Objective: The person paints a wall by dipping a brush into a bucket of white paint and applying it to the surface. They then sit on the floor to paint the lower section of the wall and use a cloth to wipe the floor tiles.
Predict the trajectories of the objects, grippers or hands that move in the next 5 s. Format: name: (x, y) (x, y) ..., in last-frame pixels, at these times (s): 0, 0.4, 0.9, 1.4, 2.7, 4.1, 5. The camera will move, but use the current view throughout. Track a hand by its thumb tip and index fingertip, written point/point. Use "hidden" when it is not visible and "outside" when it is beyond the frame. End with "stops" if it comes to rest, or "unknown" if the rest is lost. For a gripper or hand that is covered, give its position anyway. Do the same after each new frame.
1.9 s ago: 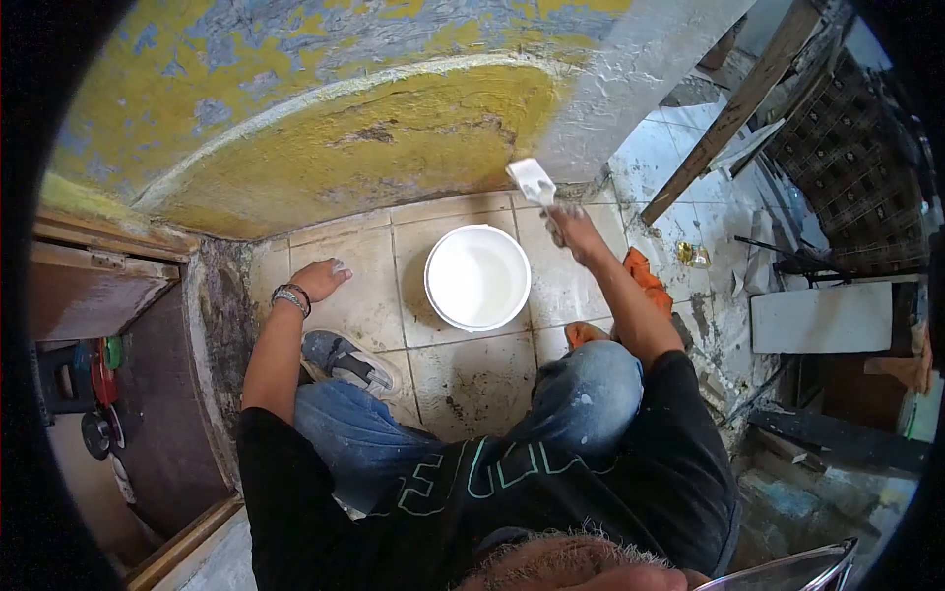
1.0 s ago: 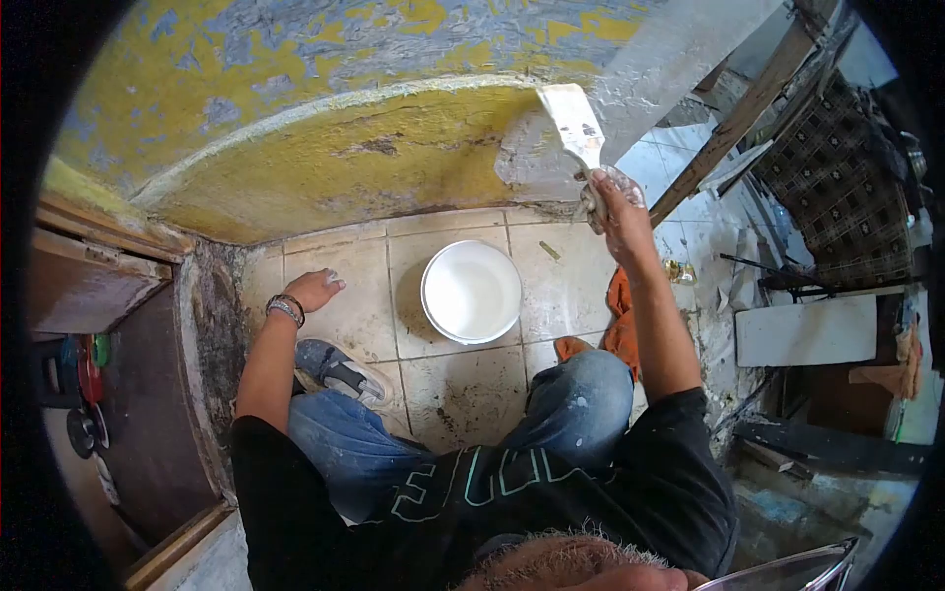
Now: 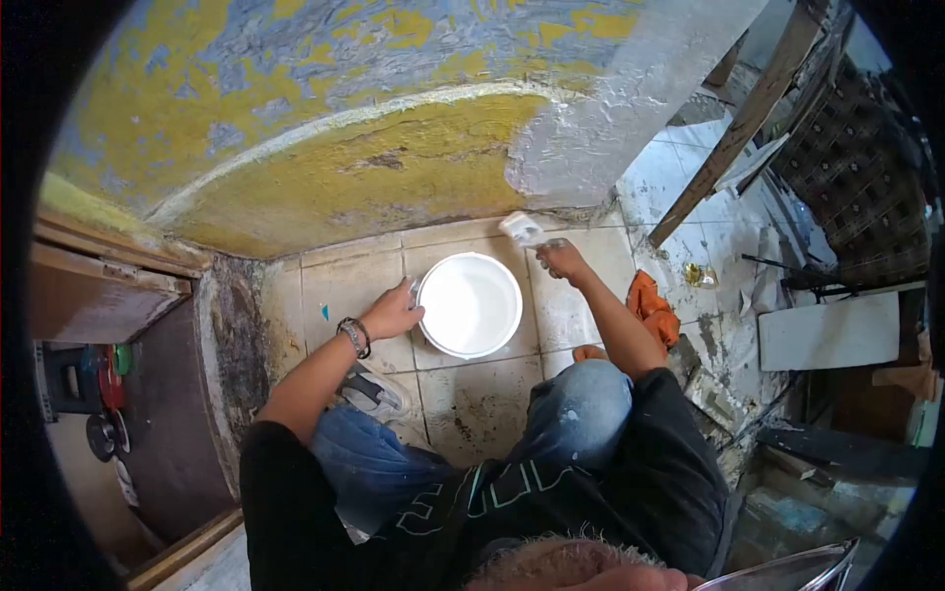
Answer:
white paintbrush: (529, 236) (581, 223) (494, 237) (548, 229) (534, 236) (586, 145) (531, 173)
white and orange paint bucket: (470, 304) (439, 317) (440, 317) (439, 317) (439, 318) (430, 318) (424, 321)
left hand: (423, 311)/(410, 280) (393, 321)/(388, 297) (394, 320)/(393, 314) (394, 318)/(396, 315) (393, 319)/(394, 317) (385, 327)/(379, 328) (379, 329)/(374, 328)
right hand: (537, 246)/(537, 256) (581, 237)/(578, 245) (503, 253)/(500, 257) (540, 243)/(541, 249) (536, 246)/(534, 255) (599, 172)/(594, 190) (543, 198)/(541, 211)

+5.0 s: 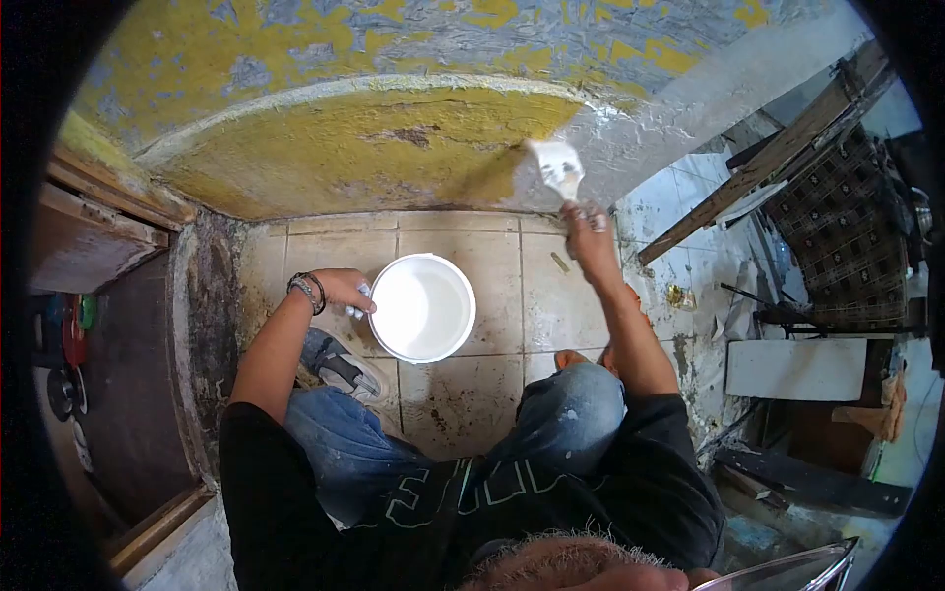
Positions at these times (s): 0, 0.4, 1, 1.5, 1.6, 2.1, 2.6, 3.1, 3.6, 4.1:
white paintbrush: (563, 177) (546, 183) (585, 149) (514, 234) (512, 224) (518, 207) (572, 152) (506, 219) (488, 230) (534, 235)
white and orange paint bucket: (421, 307) (420, 308) (421, 307) (420, 308) (421, 309) (422, 307) (420, 308) (411, 326) stops
left hand: (374, 311)/(367, 309) (374, 311)/(366, 309) (374, 310)/(364, 311) (373, 311)/(365, 309) (375, 311)/(367, 309) (373, 310)/(370, 309) (374, 306)/(377, 274) (363, 323)/(369, 284) stops
right hand: (570, 204)/(565, 216) (546, 214)/(546, 220) (588, 181)/(584, 191) (517, 251)/(518, 261) (514, 238)/(513, 248) (517, 217)/(515, 229) (569, 183)/(561, 196) (501, 235)/(499, 240) (479, 247)/(481, 242) (526, 248)/(519, 252)

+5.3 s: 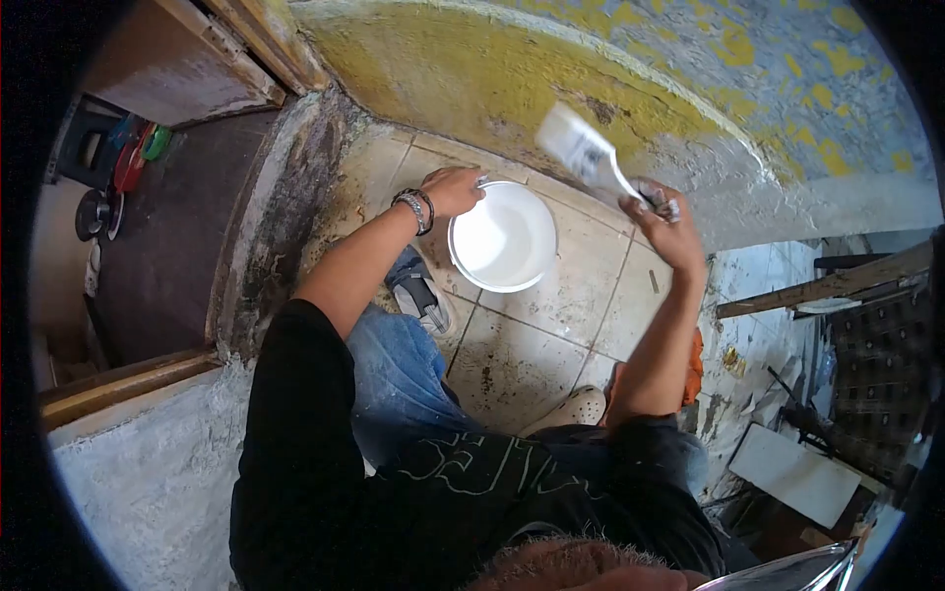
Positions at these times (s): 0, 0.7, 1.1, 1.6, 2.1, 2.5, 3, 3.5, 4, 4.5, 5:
white paintbrush: (596, 161) (536, 249) (573, 232) (582, 223) (542, 217) (527, 224) (524, 221) (516, 225) (533, 212) (622, 193) (663, 156)
white and orange paint bucket: (502, 236) (523, 244) (515, 231) (505, 225) (495, 214) (486, 204) stops
left hand: (482, 195)/(479, 174) (526, 203)/(521, 181) (505, 187)/(500, 169) (489, 181)/(482, 166) (471, 173)/(467, 160) (452, 171)/(451, 151) (446, 175)/(445, 154) stops
right hand: (623, 201)/(622, 199) (551, 256)/(554, 252) (600, 237)/(606, 242) (620, 241)/(619, 226) (582, 240)/(582, 222) (557, 250)/(555, 243) (552, 249)/(556, 235) (537, 245)/(542, 234) (547, 238)/(549, 229) (613, 214)/(608, 218) (652, 170)/(646, 170)

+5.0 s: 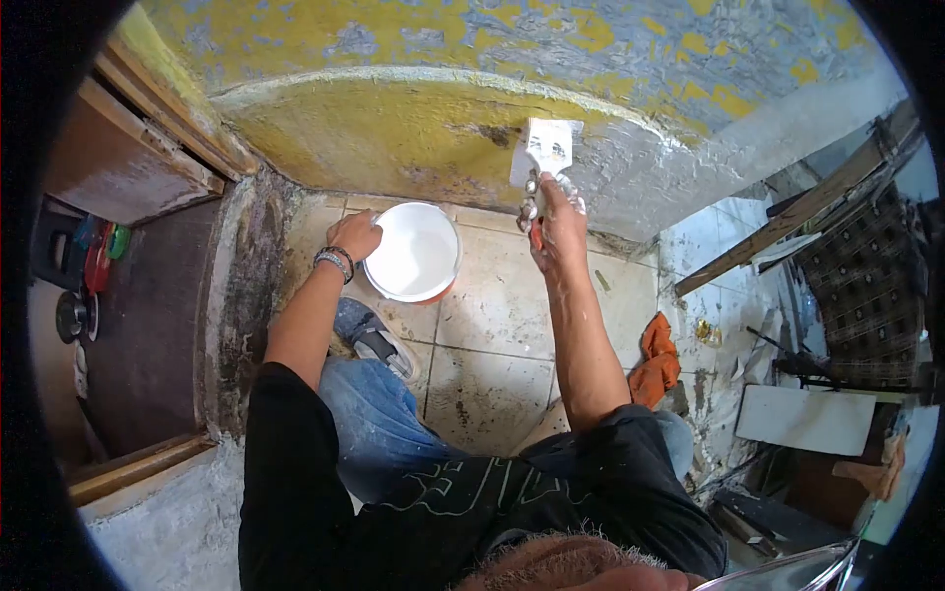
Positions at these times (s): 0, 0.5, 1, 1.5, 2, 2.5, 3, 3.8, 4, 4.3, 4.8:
white paintbrush: (549, 160) (639, 174) (605, 211) (628, 225) (644, 200) (503, 146) (544, 199) (580, 207) (507, 183) (515, 175) (464, 170)
white and orange paint bucket: (411, 253) (413, 253) (414, 252) (414, 252) (414, 252) (414, 252) (414, 252) (413, 253) (414, 263) (422, 284) (428, 296)
left hand: (374, 229)/(370, 216) (370, 229)/(362, 220) (404, 193)/(391, 180) (407, 202)/(399, 183) (385, 205)/(375, 185) (375, 214)/(364, 193) (382, 222)/(372, 204) (380, 218)/(379, 208) (383, 229)/(379, 215) (390, 249)/(388, 234) (400, 262)/(399, 241)
right hand: (542, 177)/(537, 178) (637, 200)/(634, 206) (599, 234)/(593, 240) (617, 242)/(609, 241) (620, 220)/(609, 220) (479, 185)/(489, 178) (538, 226)/(526, 231) (544, 227)/(544, 225) (491, 220)/(501, 206) (505, 211)/(505, 208) (459, 211)/(461, 206)

